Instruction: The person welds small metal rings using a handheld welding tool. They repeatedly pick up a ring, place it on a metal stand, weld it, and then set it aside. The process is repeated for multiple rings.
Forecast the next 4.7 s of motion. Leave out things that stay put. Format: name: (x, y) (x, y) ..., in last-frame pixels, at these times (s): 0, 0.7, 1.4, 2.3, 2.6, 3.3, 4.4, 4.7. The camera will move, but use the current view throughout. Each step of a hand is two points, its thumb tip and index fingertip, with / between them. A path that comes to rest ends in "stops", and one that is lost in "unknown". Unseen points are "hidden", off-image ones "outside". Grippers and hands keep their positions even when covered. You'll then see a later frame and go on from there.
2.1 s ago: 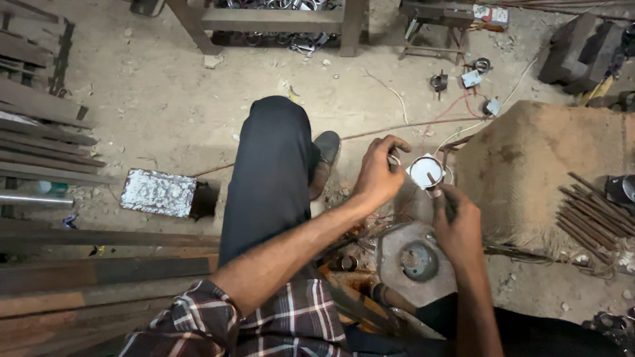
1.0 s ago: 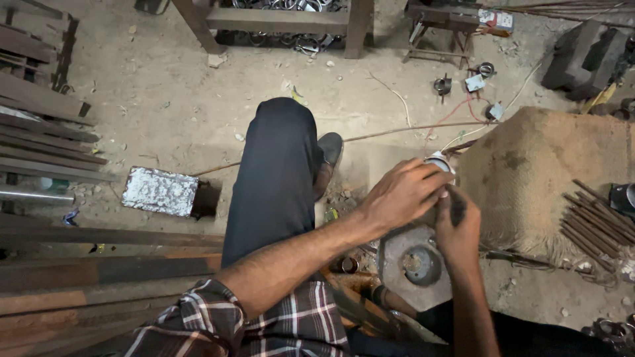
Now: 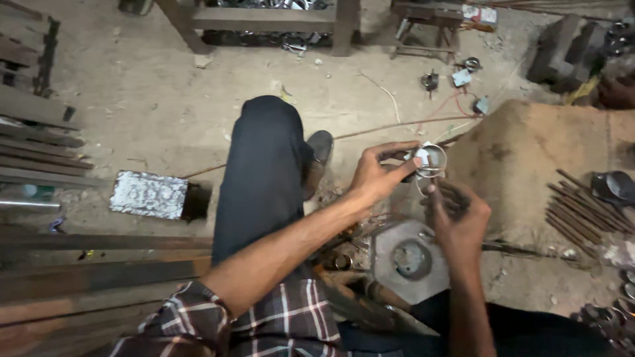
short metal cylinder with base plate: (429, 161) (425, 157) (428, 159) (429, 158) (428, 158) (432, 160) (433, 165) (436, 173)

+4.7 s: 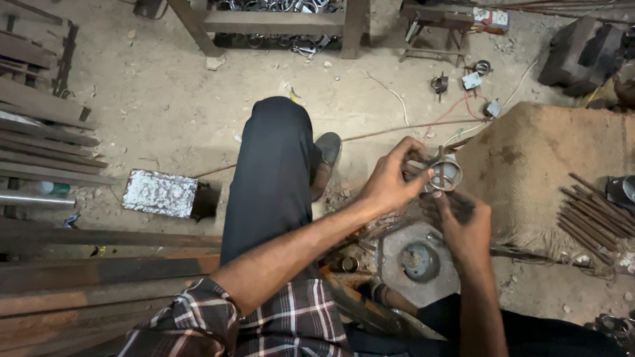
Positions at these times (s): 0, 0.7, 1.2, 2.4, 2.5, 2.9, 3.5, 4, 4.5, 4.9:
short metal cylinder with base plate: (444, 175) (443, 171) (451, 169) (448, 167) (447, 166) (446, 165) (445, 164) (445, 165) (427, 164) (392, 170)
short rusty metal rod: (442, 171) (443, 171) (449, 171) (445, 163) (444, 161) (443, 158) (442, 157) (441, 157) (427, 158) hidden
left hand: (430, 172)/(423, 156) (449, 190)/(440, 152) (444, 194)/(448, 169) (437, 187)/(440, 173) (437, 186)/(440, 172) (440, 187)/(443, 173) (441, 186)/(444, 174) (438, 185)/(440, 172) (433, 180)/(437, 169) (413, 172)/(413, 165)
right hand: (436, 195)/(434, 190) (445, 189)/(448, 177) (445, 191)/(453, 178) (440, 191)/(450, 184) (441, 191)/(450, 184) (445, 188)/(449, 188) (446, 189)/(450, 187) (447, 188)/(451, 186) (440, 192)/(438, 189) (448, 191)/(442, 189)

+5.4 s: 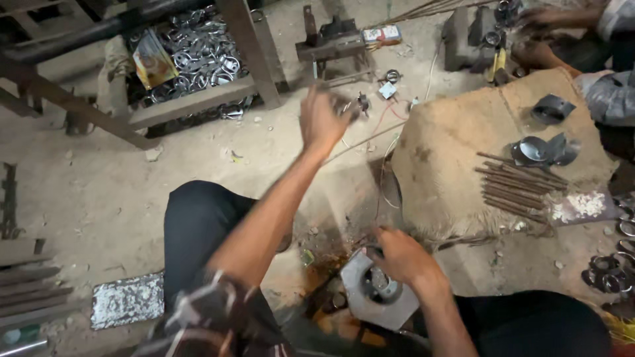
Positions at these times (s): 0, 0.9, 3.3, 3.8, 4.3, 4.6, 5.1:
short metal cylinder with base plate: (344, 107) (337, 119) stops
short metal cylinder with base plate: hidden hidden hidden hidden hidden (380, 181) (374, 193)
left hand: (352, 109)/(339, 99) (343, 241)/(342, 230) (350, 245)/(351, 237) (346, 247)/(347, 238) (369, 216)/(365, 193) (370, 184)/(367, 173) (361, 189)/(364, 187)

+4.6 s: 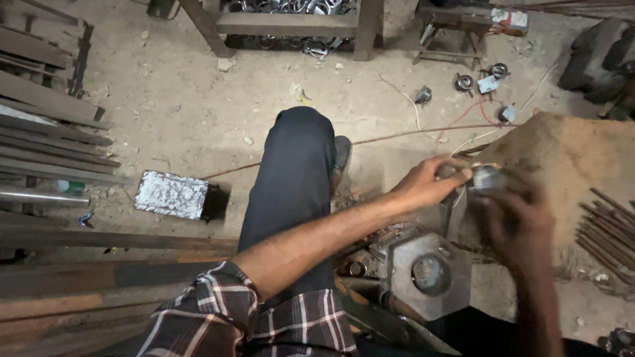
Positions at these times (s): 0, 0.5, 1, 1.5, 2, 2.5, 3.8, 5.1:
short metal cylinder with base plate: (486, 179) (473, 188) (475, 202) (475, 200) (468, 200) (470, 201) (411, 248) (426, 245)
left hand: (468, 178)/(462, 165) (453, 179)/(454, 178) (456, 188)/(461, 183) (454, 189)/(464, 183) (448, 189)/(466, 182) (448, 188)/(466, 179) (415, 239)/(415, 231) unknown
right hand: (486, 205)/(491, 190) (467, 211)/(483, 191) (496, 204)/(483, 196) (490, 209)/(485, 196) (488, 209)/(476, 204) (494, 205)/(482, 199) (610, 253)/outside (556, 231)/(567, 216)

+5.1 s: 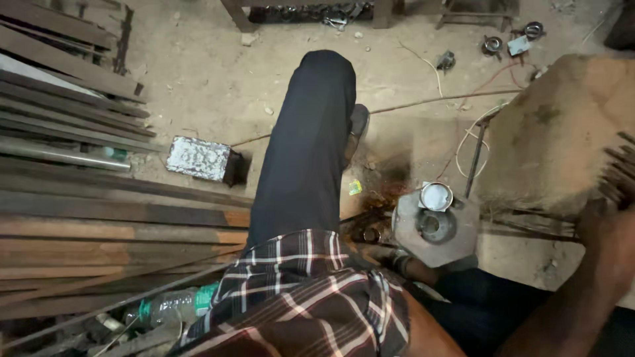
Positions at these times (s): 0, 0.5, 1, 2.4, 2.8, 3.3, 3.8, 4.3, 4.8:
short metal cylinder with base plate: (436, 197) (436, 197) (436, 197) (441, 199) (441, 201) (459, 167) (455, 114) (465, 122) (469, 133)
short rusty metal rod: hidden hidden hidden hidden hidden hidden (495, 138) (518, 146) (503, 153)
right hand: (595, 194)/(609, 176) (610, 213)/(633, 199) (612, 220)/(630, 208) (618, 227)/(630, 220) (622, 222)/(629, 220) (611, 185)/outside (498, 148)/(509, 142) (517, 147)/(524, 141) (503, 156)/(506, 151)

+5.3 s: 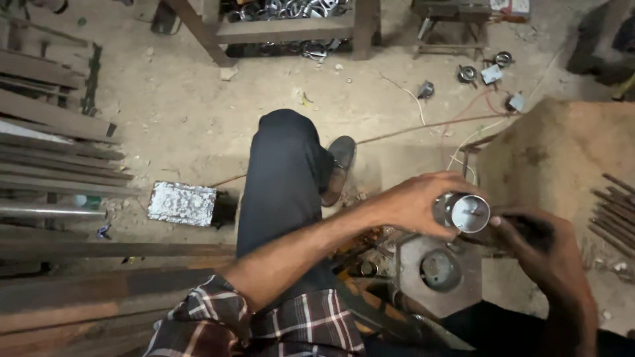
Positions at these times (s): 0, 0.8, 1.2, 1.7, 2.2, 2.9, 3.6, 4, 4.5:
short metal cylinder with base plate: (469, 213) (475, 203) (467, 189) (464, 183) (472, 173) (461, 166) (466, 175) (462, 165) (464, 165)
small thin metal ring: (440, 208) (440, 197) (432, 167) hidden hidden (457, 173) (461, 181) (457, 172) (460, 172)
short rusty metal rod: (488, 216) (487, 211) (477, 198) hidden hidden (468, 185) (467, 185) (464, 174) (469, 186)
left hand: (452, 237)/(483, 197) (460, 226)/(493, 178) (436, 180)/(448, 154) (453, 198)/(476, 179) (473, 209)/(493, 194) (451, 161)/(454, 145) (459, 170)/(463, 155) (458, 159)/(460, 142) (452, 161)/(453, 148)
right hand: (496, 225)/(496, 217) (504, 211)/(486, 214) (478, 201)/(470, 212) (468, 207)/(460, 204) (480, 196)/(466, 205) (471, 201)/(468, 190) (466, 199)/(463, 197) (467, 201)/(467, 196) (470, 201)/(470, 199)

